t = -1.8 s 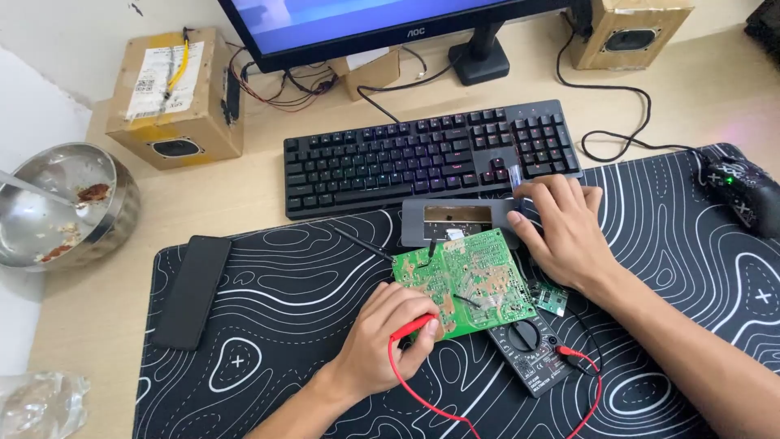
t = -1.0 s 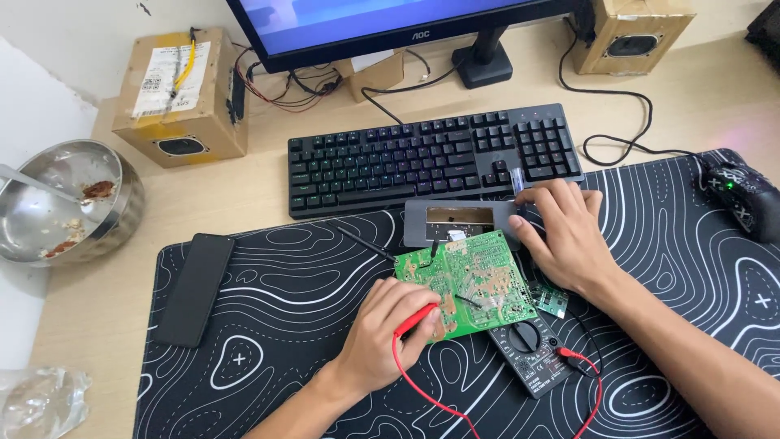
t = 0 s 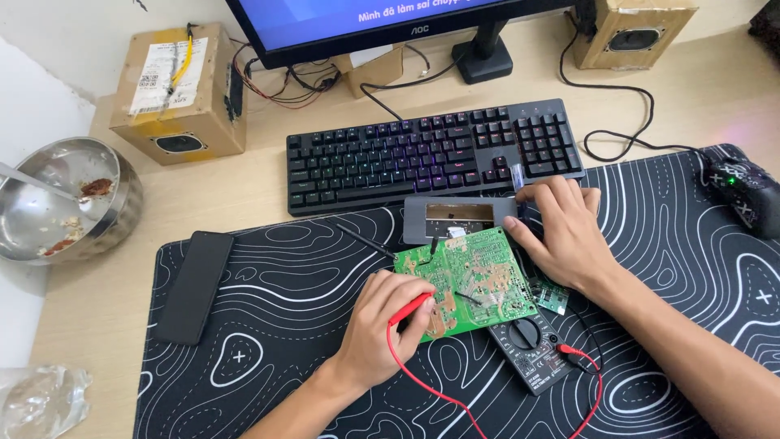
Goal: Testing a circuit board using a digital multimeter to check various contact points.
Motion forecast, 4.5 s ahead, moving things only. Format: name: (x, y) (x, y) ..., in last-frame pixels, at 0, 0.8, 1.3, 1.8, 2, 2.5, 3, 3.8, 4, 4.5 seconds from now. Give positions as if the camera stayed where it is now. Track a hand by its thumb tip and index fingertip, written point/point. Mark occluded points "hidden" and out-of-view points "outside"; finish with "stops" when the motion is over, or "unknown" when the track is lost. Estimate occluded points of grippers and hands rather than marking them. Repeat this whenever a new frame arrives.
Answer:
red multimeter test probe: (409, 307) (411, 310) (414, 321) (407, 318) (402, 317) (393, 309) (402, 317) stops
left hand: (431, 303)/(433, 290) (433, 305)/(435, 291) (437, 314)/(437, 308) (431, 314)/(430, 315) (427, 312)/(428, 312) (418, 303)/(417, 306) (427, 311)/(428, 310) (430, 310)/(430, 307) stops

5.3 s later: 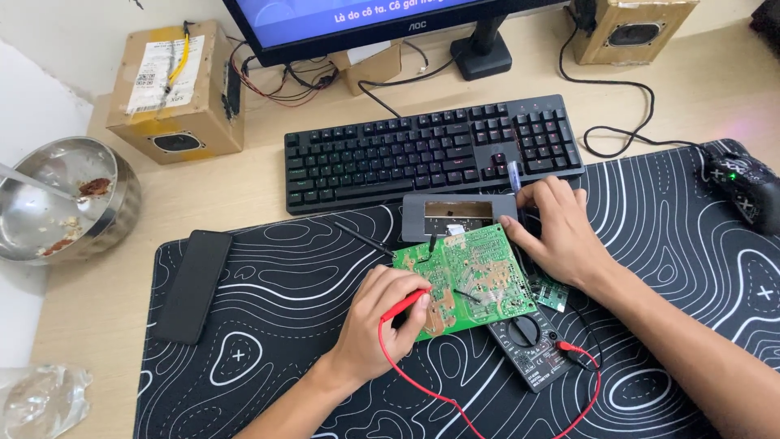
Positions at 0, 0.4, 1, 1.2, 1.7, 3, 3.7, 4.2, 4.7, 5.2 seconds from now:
red multimeter test probe: (403, 305) (401, 300) (401, 299) (405, 305) (406, 311) (408, 315) (409, 319) (400, 321) (399, 326) (404, 331)
left hand: (426, 298)/(429, 288) (423, 293)/(425, 283) (421, 292)/(424, 282) (426, 298)/(429, 290) (428, 301)/(431, 295) (431, 305)/(434, 299) (432, 311)/(434, 304) (427, 312)/(429, 310) (426, 315)/(427, 318) (429, 321)/(429, 324)
right hand: (505, 220)/(521, 210) (504, 219)/(523, 211) (505, 218)/(522, 214) (508, 221)/(524, 215) (514, 227)/(527, 223) stops

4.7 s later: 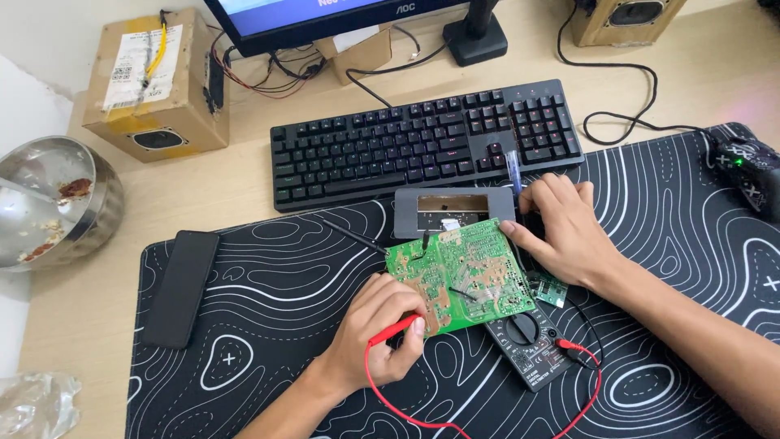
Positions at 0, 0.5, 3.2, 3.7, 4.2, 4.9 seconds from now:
red multimeter test probe: (392, 329) (397, 335) (401, 331) (401, 335) (402, 326) (411, 321)
left hand: (420, 318)/(421, 319) (423, 323)/(423, 326) (426, 317)/(428, 319) (427, 321)/(428, 325) (426, 315)/(426, 311) (437, 311)/(434, 299)

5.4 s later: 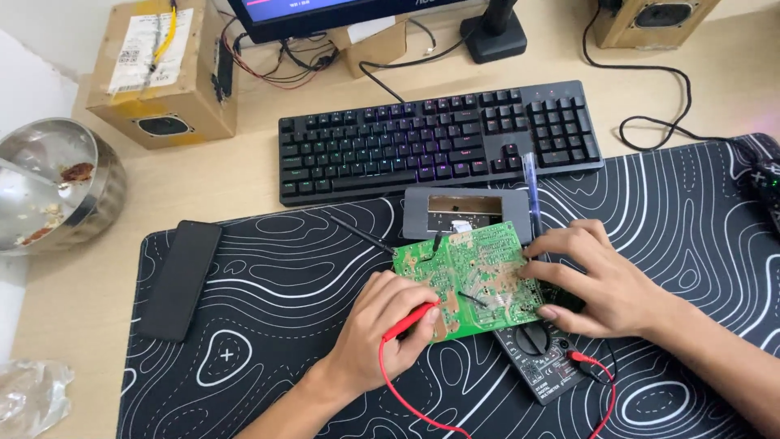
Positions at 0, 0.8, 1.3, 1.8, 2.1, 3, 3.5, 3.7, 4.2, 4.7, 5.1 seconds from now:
red multimeter test probe: (408, 321) (411, 327) (407, 328) (411, 329) (411, 331) (403, 316) (400, 307) (400, 307) (384, 294) (369, 275) (362, 273)
left hand: (436, 309)/(435, 302) (437, 315)/(436, 309) (435, 314)/(435, 310) (438, 316)/(436, 310) (440, 320)/(438, 313) (430, 306)/(431, 299) (426, 299)/(428, 289) (426, 298)/(428, 289) (409, 284)/(414, 282) (396, 269)/(402, 260) (388, 265)/(394, 259)
right hand: (544, 312)/(523, 270) (562, 268)/(545, 244) unknown

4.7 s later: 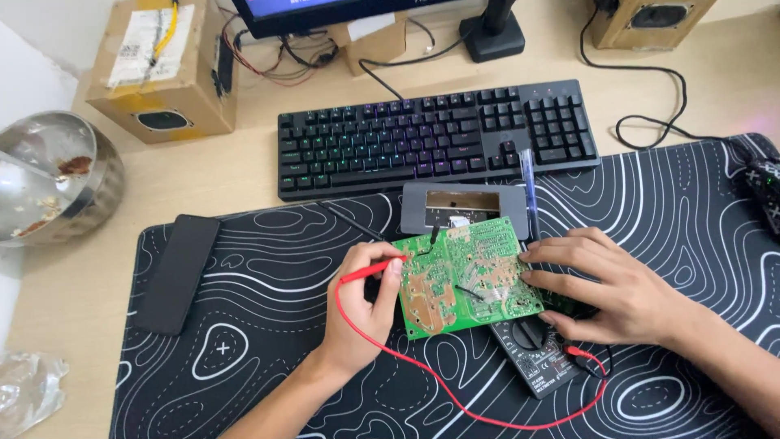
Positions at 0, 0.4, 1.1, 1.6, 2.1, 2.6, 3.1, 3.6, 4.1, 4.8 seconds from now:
red multimeter test probe: (369, 270) (362, 268) (362, 277) (376, 265) (380, 261) (393, 286) (528, 250) (499, 253) (507, 263) (505, 265)
small black stick-shaped piece: (434, 234) (434, 234) (434, 234) (434, 234) (434, 234) (434, 234) (434, 234) (413, 226) (387, 231) (391, 245)
left hand: (396, 263)/(402, 255) (388, 260)/(394, 254) (388, 266)/(393, 268) (398, 268)/(397, 259) (399, 265)/(397, 259) (417, 292)/(413, 284) (446, 266)/(424, 229) (424, 235)/(424, 227) (400, 238)/(398, 238) (408, 250)/(392, 256)
right hand: (538, 316)/(524, 279) (538, 315)/(522, 279) (537, 313)/(522, 278) (537, 314)/(523, 277) (537, 316)/(523, 277) (467, 273)/(474, 251) (534, 257)/(526, 242) (509, 260)/(499, 247) (505, 268)/(497, 258) (506, 269)/(496, 260)

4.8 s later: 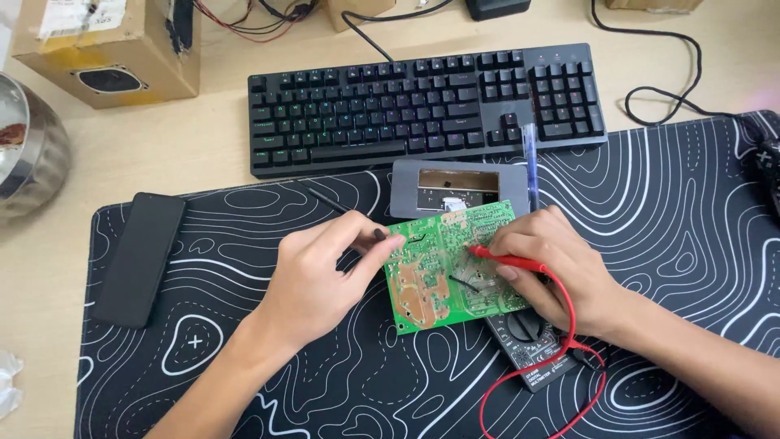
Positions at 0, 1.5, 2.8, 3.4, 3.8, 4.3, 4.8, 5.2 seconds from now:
red multimeter test probe: (505, 259) (506, 259) (529, 268) (525, 266) (525, 264) (526, 256) (526, 253) (531, 264)
small black stick-shaped piece: (379, 235) (381, 242) (438, 250) (454, 229) (463, 236) (460, 236) (469, 238) (470, 236)
left hand: (398, 242)/(380, 249) (395, 251)/(394, 249) (461, 258)/(465, 243) (466, 246)/(463, 243) (474, 246)/(472, 239) (469, 245)/(468, 249) (486, 258)/(475, 228) (432, 266)/(414, 260)
right hand: (505, 263)/(495, 253) (498, 264)/(488, 253) (532, 276)/(516, 261) (522, 272)/(508, 259) (524, 270)/(511, 257) (525, 263)/(510, 255) (523, 260)/(507, 251) (509, 275)/(509, 264)

